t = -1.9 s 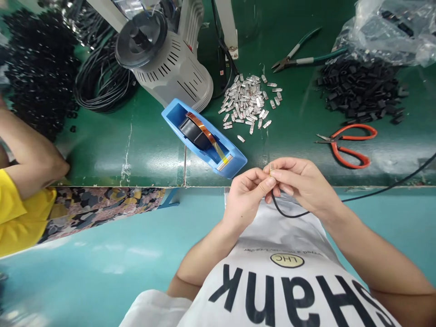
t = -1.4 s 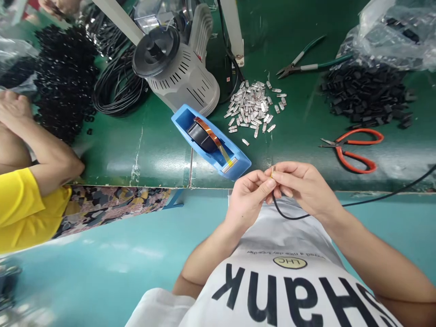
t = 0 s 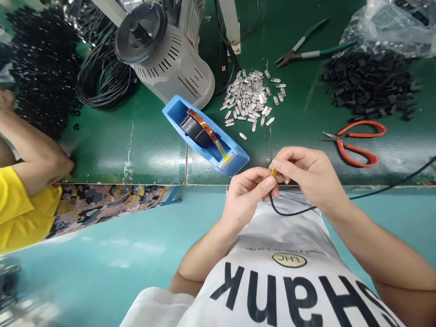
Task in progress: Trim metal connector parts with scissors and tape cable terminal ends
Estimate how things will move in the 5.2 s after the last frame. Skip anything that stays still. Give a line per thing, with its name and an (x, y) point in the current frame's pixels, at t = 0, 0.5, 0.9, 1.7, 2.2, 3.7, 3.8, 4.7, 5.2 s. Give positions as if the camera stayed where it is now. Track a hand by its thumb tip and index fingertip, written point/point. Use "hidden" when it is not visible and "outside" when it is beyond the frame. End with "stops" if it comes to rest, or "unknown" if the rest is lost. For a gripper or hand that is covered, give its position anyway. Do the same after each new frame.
black cable with metal connector: (395, 184) (389, 187) (390, 189) (391, 187) (393, 188) (410, 193) (410, 192) outside outside
small piece of yellow tape: (274, 173) (273, 172) (272, 172) hidden hidden hidden hidden (287, 172) (292, 179)
left hand: (277, 177)/(278, 183) (278, 170)/(268, 191) (276, 173)/(274, 191) (275, 172)/(269, 189) (275, 174)/(270, 190) (286, 175)/(288, 186) (288, 175)/(288, 184) (289, 172)/(290, 188) (296, 185)/(291, 192)
right hand: (274, 164)/(277, 175) (275, 167)/(276, 178) (273, 165)/(278, 175) (272, 167)/(278, 175) (271, 168)/(278, 175) (282, 164)/(289, 174) (282, 165)/(289, 174) (293, 164)/(292, 169) (291, 171)/(301, 187)

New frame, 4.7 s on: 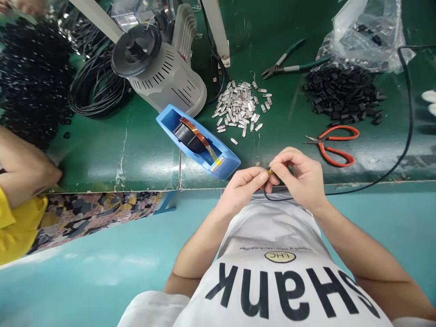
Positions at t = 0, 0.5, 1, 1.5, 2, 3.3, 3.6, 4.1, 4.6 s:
black cable with metal connector: (399, 163) (392, 164) (395, 162) (388, 163) (383, 165) (382, 161) stops
left hand: (270, 172)/(273, 186) (277, 183)/(274, 190) (275, 184)/(272, 193) (272, 181)/(270, 199) (270, 180)/(267, 198) (274, 180)/(269, 195) (275, 181)/(273, 193) (272, 181)/(277, 183) (270, 178)/(270, 196)
right hand: (274, 164)/(274, 170) (272, 171)/(283, 185) (271, 170)/(282, 184) (265, 174)/(277, 188) (265, 174)/(272, 190) (266, 171)/(280, 186) (268, 169)/(282, 185) (274, 168)/(278, 177) (267, 170)/(275, 179)

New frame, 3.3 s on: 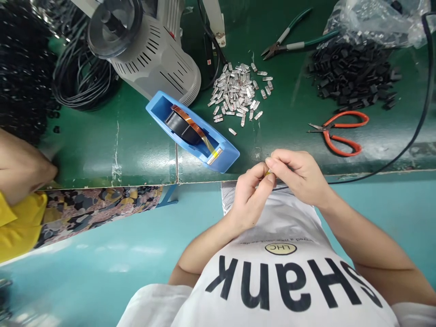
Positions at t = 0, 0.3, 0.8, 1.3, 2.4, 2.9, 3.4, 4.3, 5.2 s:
black cable with metal connector: (407, 148) (409, 146) (408, 145) (406, 146) (402, 146) (402, 145) (407, 144) (413, 147) (418, 146)
small piece of yellow tape: (268, 172) (270, 171) (273, 167) (270, 169) (271, 171) (271, 167) (271, 164) (268, 163) (268, 160)
left hand: (276, 173)/(270, 189) (277, 173)/(274, 187) (273, 173)/(279, 176) (272, 170)/(271, 189) (272, 172)/(273, 189) (274, 166)/(271, 184) (273, 171)/(280, 178) (271, 169)/(275, 181) (274, 166)/(277, 181)
right hand: (267, 162)/(282, 179) (269, 161)/(284, 177) (275, 159)/(281, 169) (268, 162)/(276, 171) (269, 162)/(277, 174) (271, 159)/(278, 169) (283, 150)/(279, 163) (272, 166)/(270, 167) (269, 161)/(265, 161)

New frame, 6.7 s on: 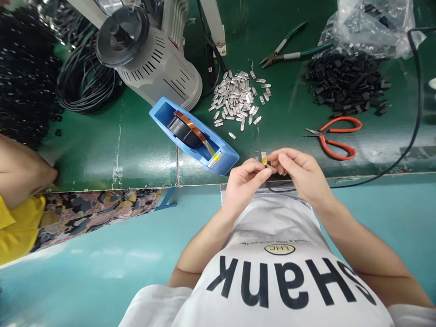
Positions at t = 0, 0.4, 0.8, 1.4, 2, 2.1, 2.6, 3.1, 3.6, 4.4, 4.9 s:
black cable with metal connector: (407, 150) (410, 147) (415, 188) (408, 173) (402, 176) stops
small piece of yellow tape: (264, 161) (262, 162) (264, 166) (268, 171) (265, 170) (266, 170) (267, 170) (266, 170) (269, 170) (268, 169) (270, 166)
left hand: (274, 172)/(273, 173) (275, 172)/(271, 171) (269, 172)/(262, 168) (270, 174)/(267, 173) (269, 170)/(266, 173) (267, 170)/(266, 173) (270, 171)/(265, 173) (269, 171)/(265, 174) (270, 171)/(269, 172) (270, 170)/(269, 173) (272, 168)/(269, 168)
right hand: (278, 155)/(269, 159) (272, 182)/(269, 190) (269, 188)/(271, 189) (266, 182)/(270, 185) (270, 179)/(274, 185) (270, 179)/(274, 185) (268, 181)/(275, 187) (266, 181)/(272, 190) (269, 178)/(275, 188) (271, 177)/(274, 183) (272, 173)/(273, 179)

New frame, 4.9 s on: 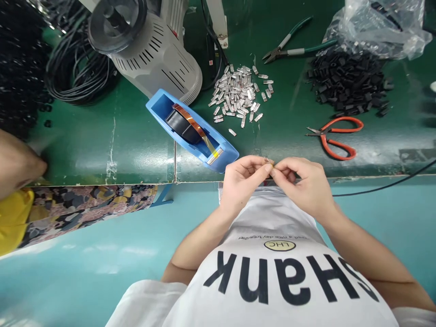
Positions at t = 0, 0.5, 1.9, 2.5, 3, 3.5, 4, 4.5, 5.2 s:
black cable with metal connector: (409, 177) (405, 179) (414, 170) (412, 171) (419, 160) (432, 141) stops
small piece of yellow tape: (272, 164) (270, 166) (278, 165) (276, 163) (267, 158) (267, 161) (279, 160) (276, 166) (283, 179)
left hand: (274, 166)/(271, 166) (272, 166)/(269, 169) (275, 170)/(275, 163) (273, 167)/(270, 168) (262, 161)/(259, 163) (266, 165)/(264, 164) (268, 170)/(270, 163) (265, 171)/(267, 165) (223, 164)/(201, 156)
right hand: (274, 171)/(274, 178) (273, 172)/(275, 179) (282, 168)/(281, 179) (279, 168)/(276, 171) (278, 177)/(278, 194) (280, 160)/(274, 151) (281, 161)/(279, 162) (275, 170)/(275, 164) (278, 178)/(294, 178)

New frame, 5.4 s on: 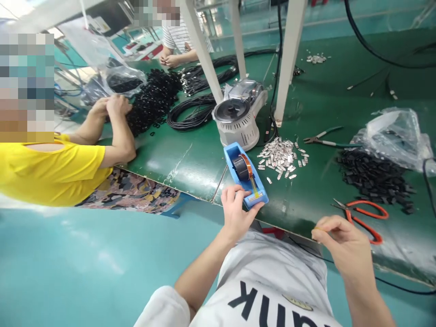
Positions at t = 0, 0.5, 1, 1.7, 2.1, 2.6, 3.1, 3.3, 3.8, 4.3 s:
black cable with metal connector: (432, 204) (432, 204) (432, 204) (432, 204) (432, 204) (432, 204) (432, 204) (432, 204) outside hidden
blue tape dispenser: (245, 175) (201, 163) (194, 136) stops
small piece of yellow tape: (314, 234) (299, 219) (309, 230) hidden hidden hidden hidden hidden hidden hidden
left hand: (261, 203)/(250, 197) (203, 185)/(197, 178) (194, 159)/(179, 148) (311, 239)/(317, 228) (301, 212)/(306, 209) (278, 161)/(279, 165) (273, 163)/(274, 168) (274, 164)/(276, 168) (284, 168)/(283, 166) (286, 181)/(285, 182)
right hand: (311, 231)/(322, 236) (303, 228)/(301, 225) (303, 230)/(311, 231) (310, 229)/(310, 239) (330, 217)/(318, 209) unknown

